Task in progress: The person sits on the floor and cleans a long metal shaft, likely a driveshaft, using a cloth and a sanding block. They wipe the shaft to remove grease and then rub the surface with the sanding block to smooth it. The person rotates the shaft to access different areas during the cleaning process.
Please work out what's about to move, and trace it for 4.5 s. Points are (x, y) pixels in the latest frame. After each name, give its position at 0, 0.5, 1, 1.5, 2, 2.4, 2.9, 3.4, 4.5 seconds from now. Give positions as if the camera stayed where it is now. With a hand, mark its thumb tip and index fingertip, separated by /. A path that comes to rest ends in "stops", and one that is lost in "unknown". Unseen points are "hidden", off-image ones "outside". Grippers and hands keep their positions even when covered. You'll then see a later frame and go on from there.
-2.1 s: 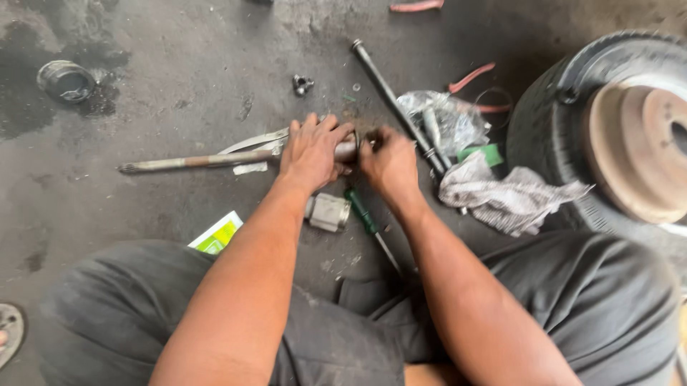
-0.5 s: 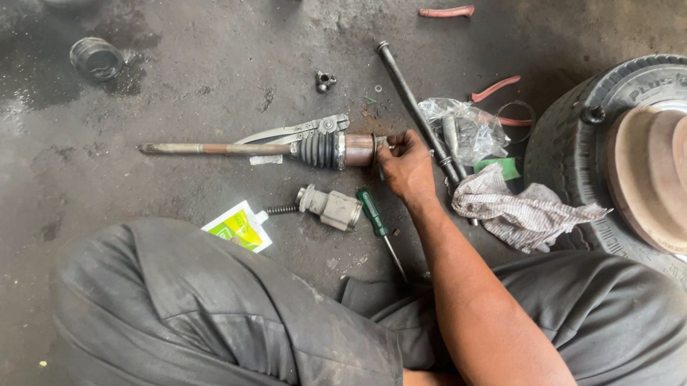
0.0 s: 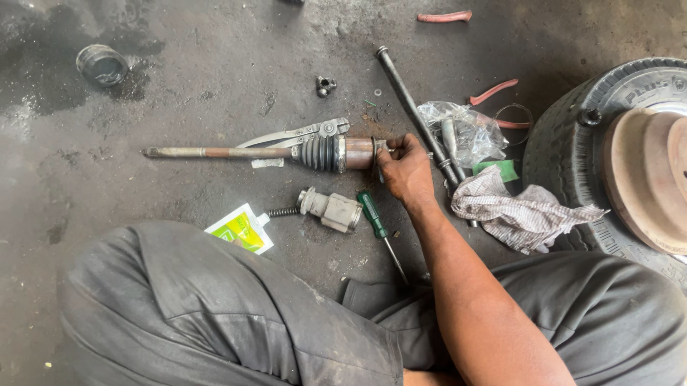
right hand: (379, 150)/(387, 150) (382, 154)/(390, 154) (383, 160)/(389, 155) (381, 155)/(386, 152) (381, 160)/(387, 154) (376, 135)/(380, 131) (375, 134)/(380, 131) (376, 147)/(382, 146) (379, 156)/(384, 153)

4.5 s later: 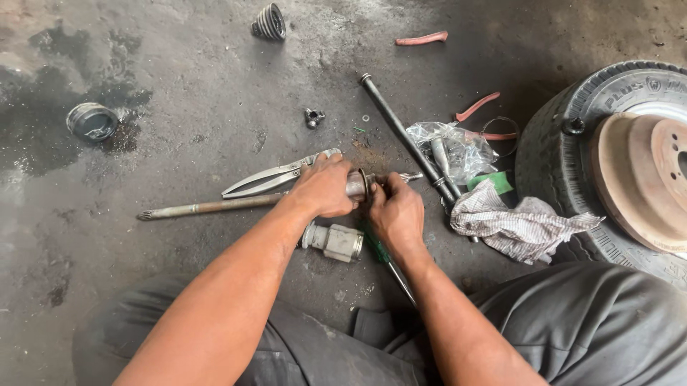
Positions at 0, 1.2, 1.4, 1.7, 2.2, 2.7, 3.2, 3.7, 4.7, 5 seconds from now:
metal driveshaft with rubber boot: (307, 195) (307, 197) (308, 194) (309, 194) (307, 193) (306, 195) (305, 194) (291, 194) (293, 194) (298, 195)
white checked cloth: (517, 226) (517, 226) (517, 226) (517, 226) (517, 226) (517, 226) (517, 226) (507, 232) (358, 222) (379, 229)
left hand: (347, 206)/(345, 168) (342, 214)/(355, 175) (346, 212)/(355, 168) (346, 212)/(357, 167) (347, 213)/(357, 167) (346, 211)/(356, 167) (340, 215)/(351, 173) (353, 219)/(363, 160) (352, 204)/(364, 183) (347, 203)/(370, 188)
right hand: (374, 183)/(378, 179) (374, 190)/(379, 188) (375, 189)/(381, 187) (372, 168)/(377, 166) (369, 168)/(373, 165) (372, 178)/(377, 174) (381, 203)/(393, 202) (488, 185)/(490, 176) (374, 205)/(385, 181) (388, 182)/(403, 191)

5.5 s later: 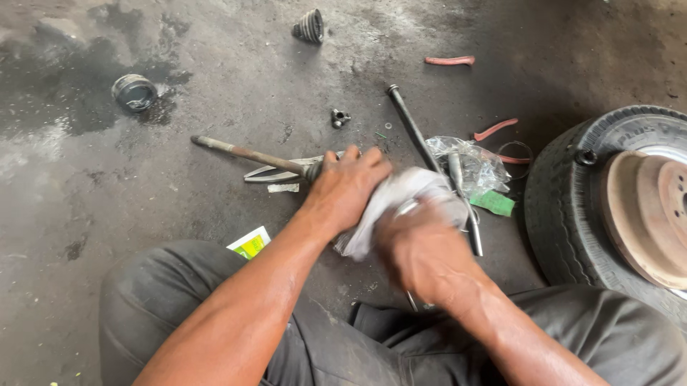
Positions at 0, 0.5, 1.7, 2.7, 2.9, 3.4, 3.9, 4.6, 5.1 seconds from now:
metal driveshaft with rubber boot: (321, 175) (315, 165) (328, 179) (314, 158) (318, 167) (318, 172) (325, 173) (321, 167) (309, 164)
white checked cloth: (397, 204) (530, 180) (466, 163) (380, 241) (423, 197) (396, 191) (448, 160) (418, 215) (388, 186)
left hand: (371, 191)/(389, 171) (359, 192)/(381, 154) (362, 210)/(392, 184) (370, 166)/(378, 142) (368, 174)/(378, 158) (359, 191)/(384, 166) (368, 192)/(389, 176) (368, 183)/(385, 166) (351, 182)/(371, 160)
right hand: (395, 268)/(387, 254) (505, 186)/(507, 175) (415, 190)/(404, 189) (396, 238)/(372, 203) (457, 180)/(462, 132) (407, 211)/(416, 196) (471, 173)/(480, 160) (441, 211)/(449, 197) (412, 218)/(415, 190)

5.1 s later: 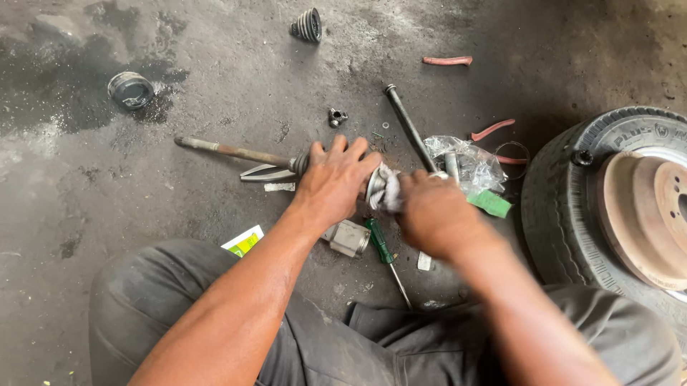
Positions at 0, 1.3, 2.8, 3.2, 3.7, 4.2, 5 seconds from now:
metal driveshaft with rubber boot: (310, 166) (315, 172) (335, 168) (269, 131) (261, 118) (279, 117) (295, 125)
white checked cloth: (389, 190) (417, 159) (370, 200) (448, 192) (518, 213) (509, 230) (509, 230)
grey sandpaper strip: (424, 259) (424, 259) (424, 259) (424, 259) (424, 259) (425, 257) (370, 170)
left hand: (351, 185)/(372, 164) (352, 194)/(372, 171) (289, 111)/(286, 95) (173, 86)/(205, 74) (210, 93)/(251, 83) (252, 89)/(255, 70) (277, 97)/(258, 70)
right hand: (412, 222)/(416, 193) (440, 209)/(441, 177) (366, 218)/(373, 192) (439, 208)/(435, 186) (465, 220)/(472, 181) (426, 252)/(456, 259) (385, 173)/(390, 166)

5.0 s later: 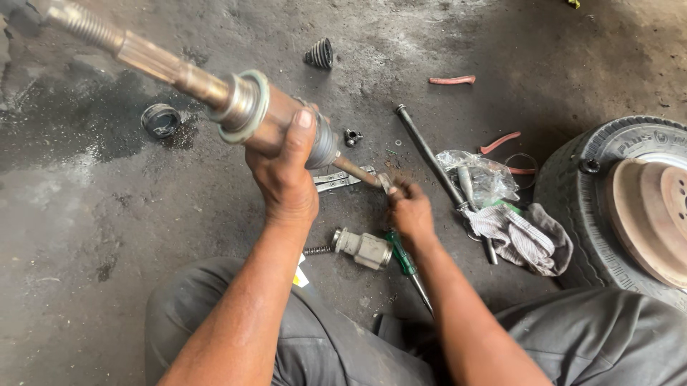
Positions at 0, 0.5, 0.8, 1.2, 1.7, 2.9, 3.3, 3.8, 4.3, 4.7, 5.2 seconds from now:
metal driveshaft with rubber boot: (316, 143) (311, 141) (312, 142) (331, 134) (324, 133) (373, 118) (332, 127) (319, 127) (325, 128) (321, 117) (327, 120)
grey sandpaper strip: (386, 183) (367, 163) (366, 165) (371, 163) (367, 163) (424, 212) stops
green sandpaper piece: (507, 206) (507, 206) (507, 206) hidden hidden hidden hidden hidden hidden (369, 162) (366, 170)
left hand: (302, 117)/(279, 92) (300, 120)/(285, 102) (302, 124)/(294, 101) (314, 129)/(312, 89) (315, 131)/(279, 88) (413, 105)/(373, 73) (339, 105)/(306, 85) (328, 105)/(288, 85) (336, 111)/(296, 85) (322, 101)/(295, 76) (327, 105)/(296, 76)
right hand: (392, 185)/(396, 178) (373, 176)/(378, 163) (372, 175)/(379, 164) (380, 186)/(390, 173) (375, 174)/(376, 159) (498, 200)/(502, 207) (368, 196)/(384, 159) (341, 207)/(384, 156) (341, 211)/(387, 161) (342, 201)/(385, 151) (335, 206)/(386, 158)

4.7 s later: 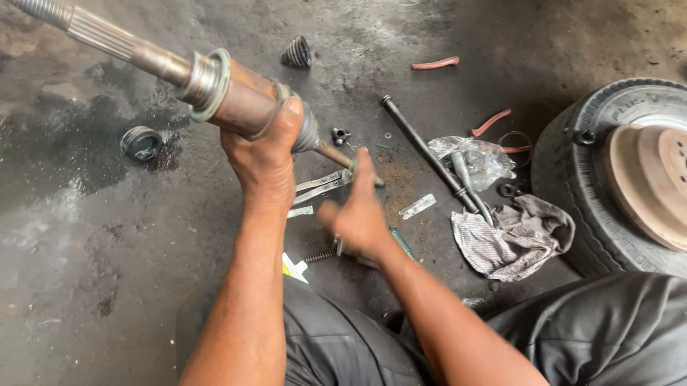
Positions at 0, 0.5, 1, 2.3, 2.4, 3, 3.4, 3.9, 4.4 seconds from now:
metal driveshaft with rubber boot: (296, 128) (302, 130) (307, 134) (308, 132) (308, 132) (304, 134) (307, 130) (311, 130) (301, 138)
green sandpaper piece: (353, 166) (351, 175) (352, 177) (365, 189) (347, 182) (342, 173) (367, 189) stops
left hand: (294, 112)/(264, 90) (300, 115)/(265, 89) (301, 134)/(279, 93) (312, 126)/(288, 104) (314, 126)/(289, 108) (304, 133)/(277, 86) (312, 134)/(279, 82) (308, 135)/(276, 78) (308, 129)/(258, 77)
right hand: (331, 209)/(369, 152) (325, 215)/(370, 159) (324, 221)/(365, 161) (331, 223)/(375, 166) (327, 233)/(369, 168) (322, 226)/(354, 156) (335, 222)/(371, 165) (335, 226)/(377, 165) (329, 226)/(368, 162)

